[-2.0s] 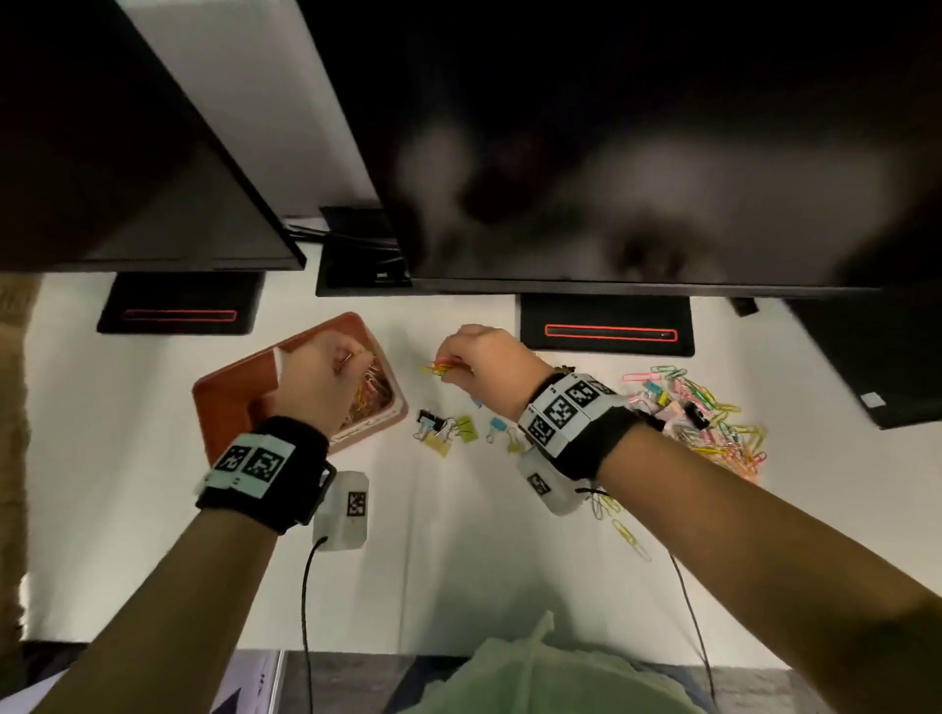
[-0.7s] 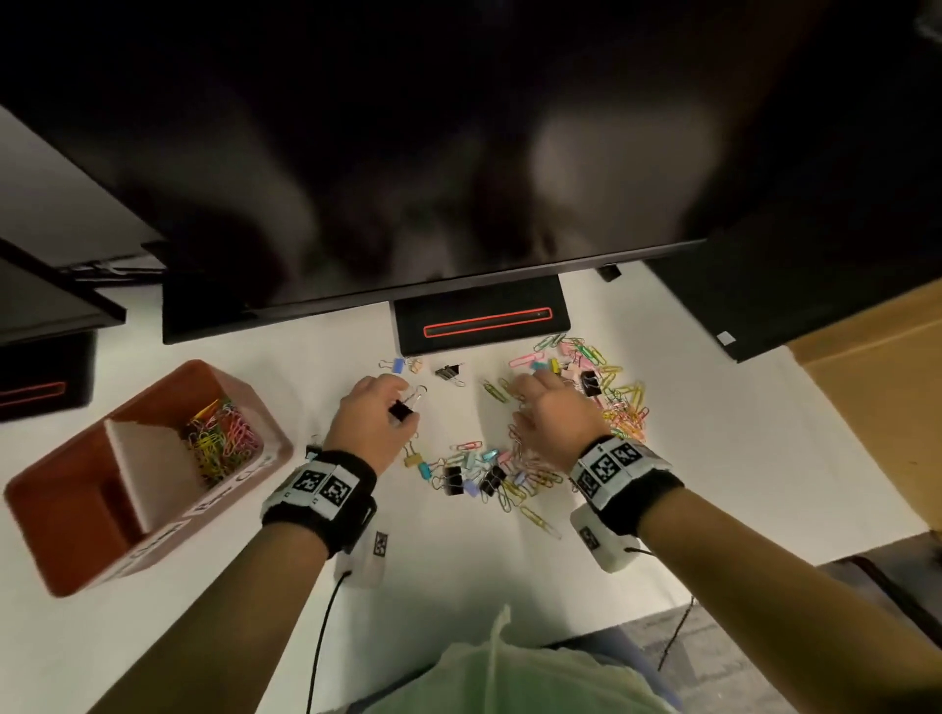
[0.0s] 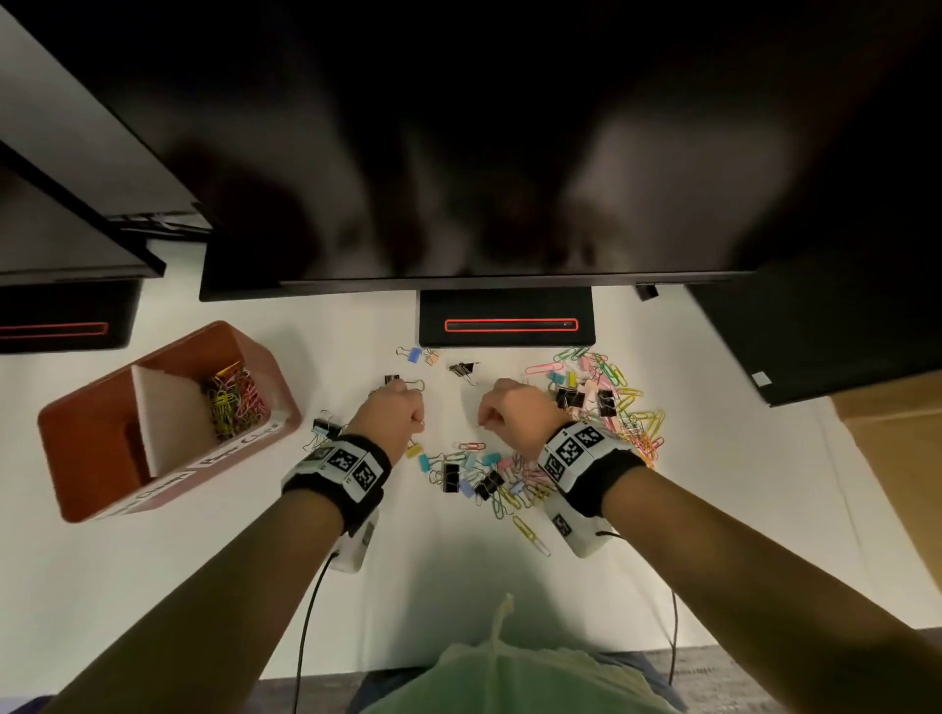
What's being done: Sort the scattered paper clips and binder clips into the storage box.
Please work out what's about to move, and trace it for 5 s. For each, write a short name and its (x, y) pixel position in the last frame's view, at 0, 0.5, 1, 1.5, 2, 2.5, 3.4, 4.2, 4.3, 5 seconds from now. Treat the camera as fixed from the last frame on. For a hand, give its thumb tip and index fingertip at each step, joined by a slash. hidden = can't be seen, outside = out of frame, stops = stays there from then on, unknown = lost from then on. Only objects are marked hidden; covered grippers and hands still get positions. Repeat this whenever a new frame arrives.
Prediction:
black binder clip: (489, 484) (489, 484) (489, 484) (489, 484) (489, 484) (489, 484) (483, 481) (487, 465) (473, 457) (473, 457)
lavender binder clip: (467, 489) (467, 489) (467, 489) (465, 492) (442, 460) (435, 492) stops
left hand: (411, 420)/(415, 419) (436, 441)/(438, 426) (449, 441)/(453, 443) (471, 505)/(475, 479) (448, 468)/(446, 436) (444, 462)/(444, 450) (473, 510)/(482, 496) (440, 494)/(467, 485) (434, 477)/(457, 468) (190, 398)/(182, 371)
right hand: (491, 419)/(482, 421) (480, 433)/(465, 425) (497, 432)/(487, 428) (528, 546)/(524, 535) (537, 488)/(523, 484) (546, 475)/(530, 476) (524, 475)/(517, 477) (533, 477)/(532, 489) (525, 468)/(512, 467) (178, 374)/(174, 337)

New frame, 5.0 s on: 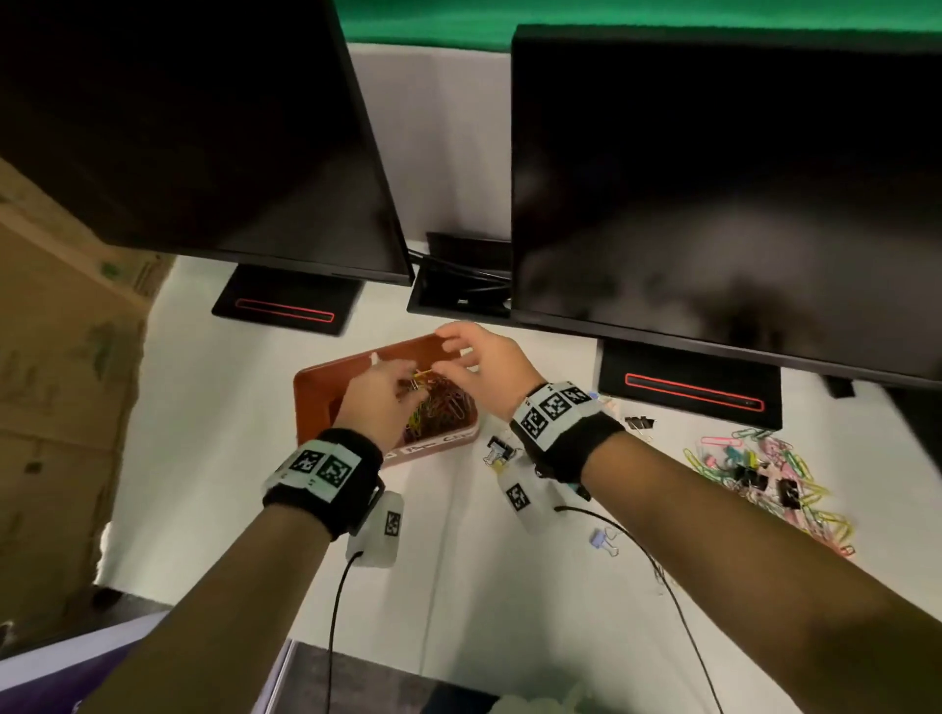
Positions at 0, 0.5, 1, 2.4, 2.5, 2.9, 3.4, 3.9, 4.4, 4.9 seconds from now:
yellow paper clip: (676, 565) (676, 565) (676, 565) (676, 565) (676, 565) (687, 566) (702, 567) (711, 551) (687, 535) (425, 378)
left hand: (423, 390)/(418, 365) (617, 503)/(616, 510) (677, 586)/(664, 552) (654, 562)/(651, 561) (655, 563)/(651, 562) (690, 559)/(700, 560) (699, 563)/(705, 556) (710, 541)/(709, 538) (684, 541)/(686, 539) (419, 393)/(415, 389)
right hand: (437, 367)/(435, 336) (708, 551)/(692, 528) (769, 596)/(744, 574) (727, 557)/(715, 552) (734, 581)/(722, 577) (709, 597)/(701, 594) (752, 605)/(736, 599) (790, 608)/(764, 602) (760, 585)/(733, 577) (465, 386)/(451, 379)

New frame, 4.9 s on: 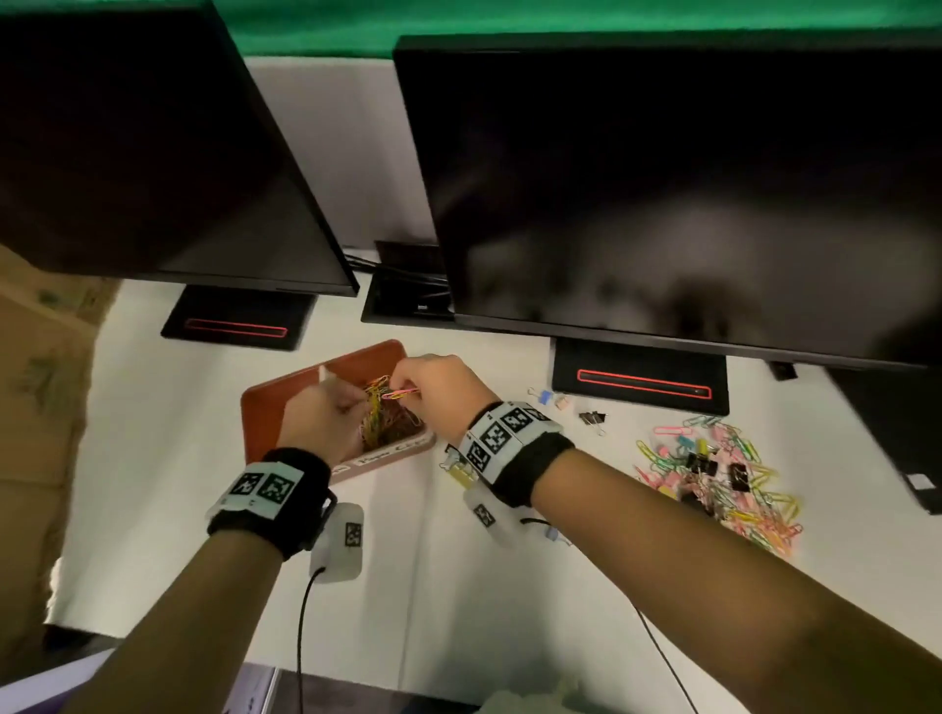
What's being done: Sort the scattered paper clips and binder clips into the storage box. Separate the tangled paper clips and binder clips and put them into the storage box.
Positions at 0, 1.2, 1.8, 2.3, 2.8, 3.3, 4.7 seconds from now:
pink paper clip: hidden hidden (667, 474) (661, 452) (645, 472) (642, 452) (635, 472)
left hand: (367, 404)/(364, 401) (693, 494)/(694, 455) (660, 471)/(681, 463) (653, 453)/(658, 449) (634, 463)/(635, 466) (639, 451)/(640, 450) (628, 463)/(625, 465)
right hand: (407, 394)/(394, 389) (718, 476)/(699, 455) (722, 453)/(686, 428) (745, 466)/(716, 440) (723, 478)/(699, 463) (727, 477)/(716, 473) (721, 482)/(697, 479)

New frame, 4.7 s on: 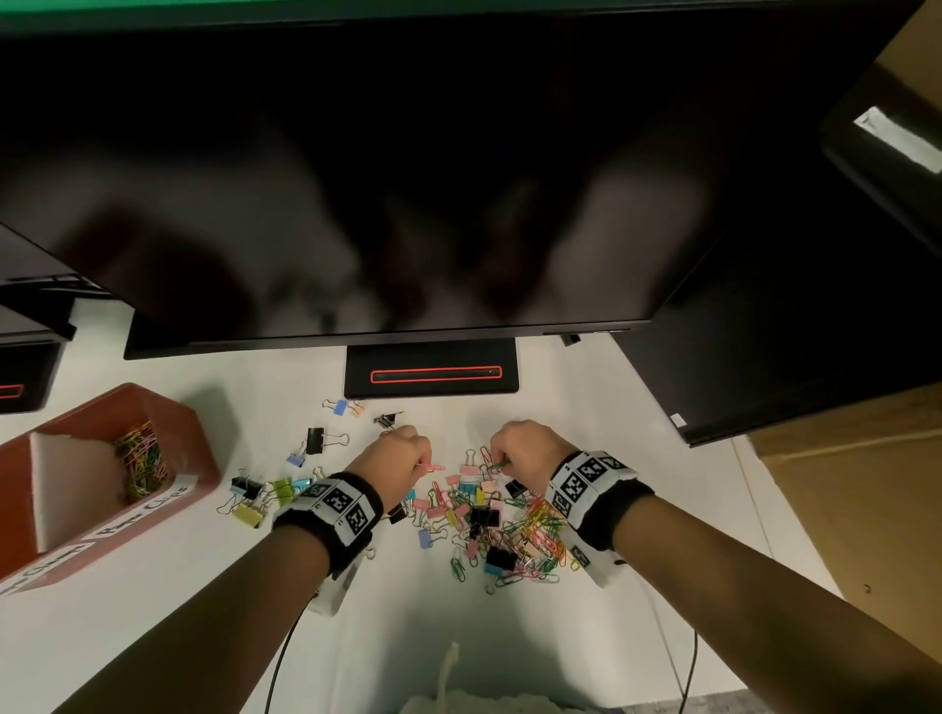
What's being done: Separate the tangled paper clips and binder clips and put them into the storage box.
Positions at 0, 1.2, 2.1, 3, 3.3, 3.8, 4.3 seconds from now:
tangled black binder clips: (484, 517) (484, 517) (484, 517) (484, 517) (484, 517) (484, 517) (482, 497)
left hand: (424, 460)/(425, 461) (82, 474)/(97, 441) (402, 477)/(409, 459) (408, 474)/(411, 476) (435, 486)/(444, 484) (461, 487)/(461, 482) (433, 480)/(442, 461)
right hand: (512, 459)/(495, 459) (99, 482)/(87, 446) (503, 431)/(496, 425) (503, 449)/(498, 445) (511, 493)/(488, 482) (505, 498)/(486, 491) (507, 495)/(494, 483)

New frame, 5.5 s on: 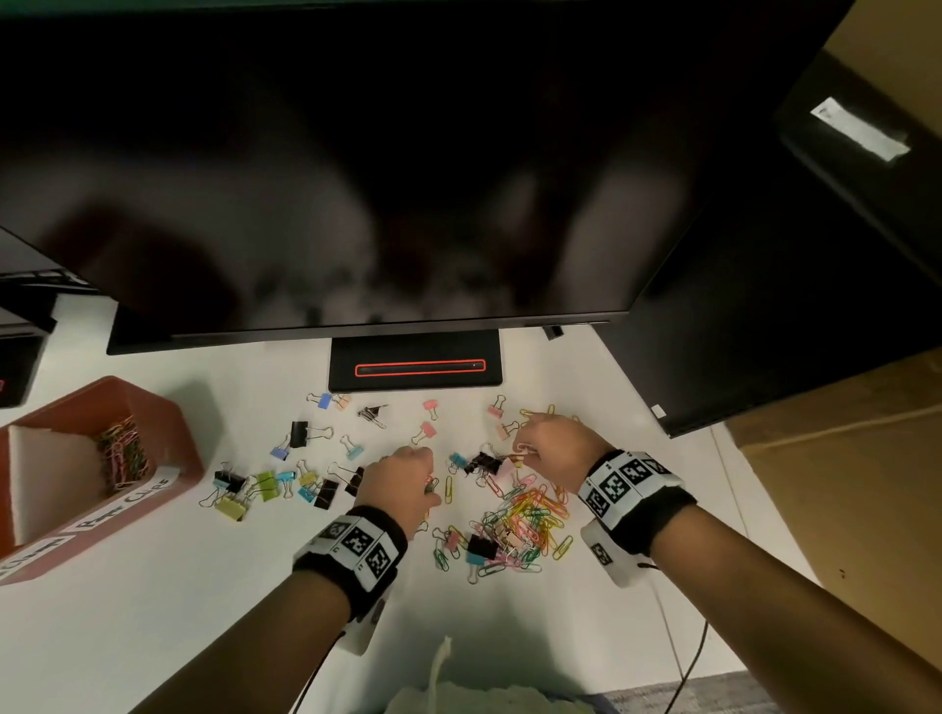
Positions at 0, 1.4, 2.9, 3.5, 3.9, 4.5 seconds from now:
tangled black binder clips: (484, 464) (458, 479) (445, 454) (459, 462) (432, 459) (395, 435)
small bunch of colored paper clips: hidden (494, 429) (473, 433) (495, 418) (481, 435) (455, 433)
left hand: (440, 487)/(426, 470) (445, 481)/(450, 470) (440, 482)/(452, 471) (480, 509)/(484, 438) (450, 502)/(458, 444) (413, 469)/(424, 408)
right hand: (525, 451)/(516, 446) (502, 430)/(495, 429) (499, 425)/(472, 425) (478, 422)/(468, 429) (501, 406)/(482, 417) (426, 449)/(421, 446)

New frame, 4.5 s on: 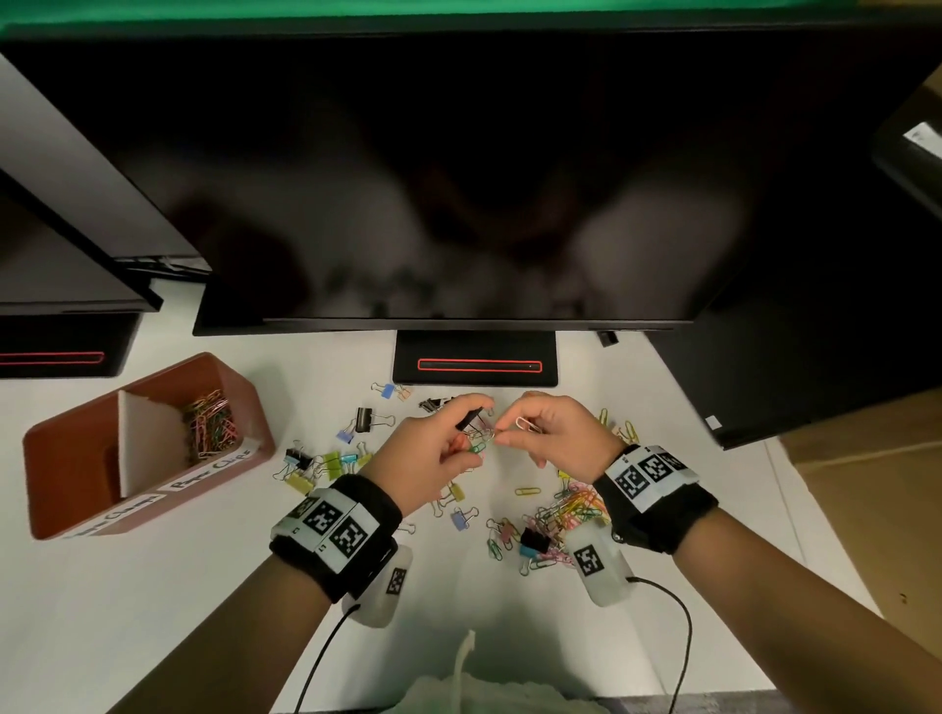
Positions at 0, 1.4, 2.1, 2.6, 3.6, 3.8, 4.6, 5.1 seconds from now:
tangled black binder clips: (469, 421) (493, 424) (482, 428) (483, 441) (465, 444) (464, 445) (463, 441) (462, 431)
small bunch of colored paper clips: (525, 424) (518, 391) (527, 392) (522, 388) (523, 387) (513, 393) (518, 390) (522, 395)
left hand: (483, 456)/(499, 398) (481, 423)/(486, 403) (477, 409)/(485, 403) (476, 420)/(486, 417) (462, 421)/(469, 419) (464, 421)/(472, 419) (458, 420)/(466, 424) (459, 407)/(466, 407)
right hand: (497, 438)/(493, 434) (491, 386)/(477, 397) (493, 390)/(484, 399) (490, 394)/(471, 397) (485, 396)/(470, 392) (480, 401)/(465, 405) (492, 402)/(481, 405) (485, 408)/(475, 403)

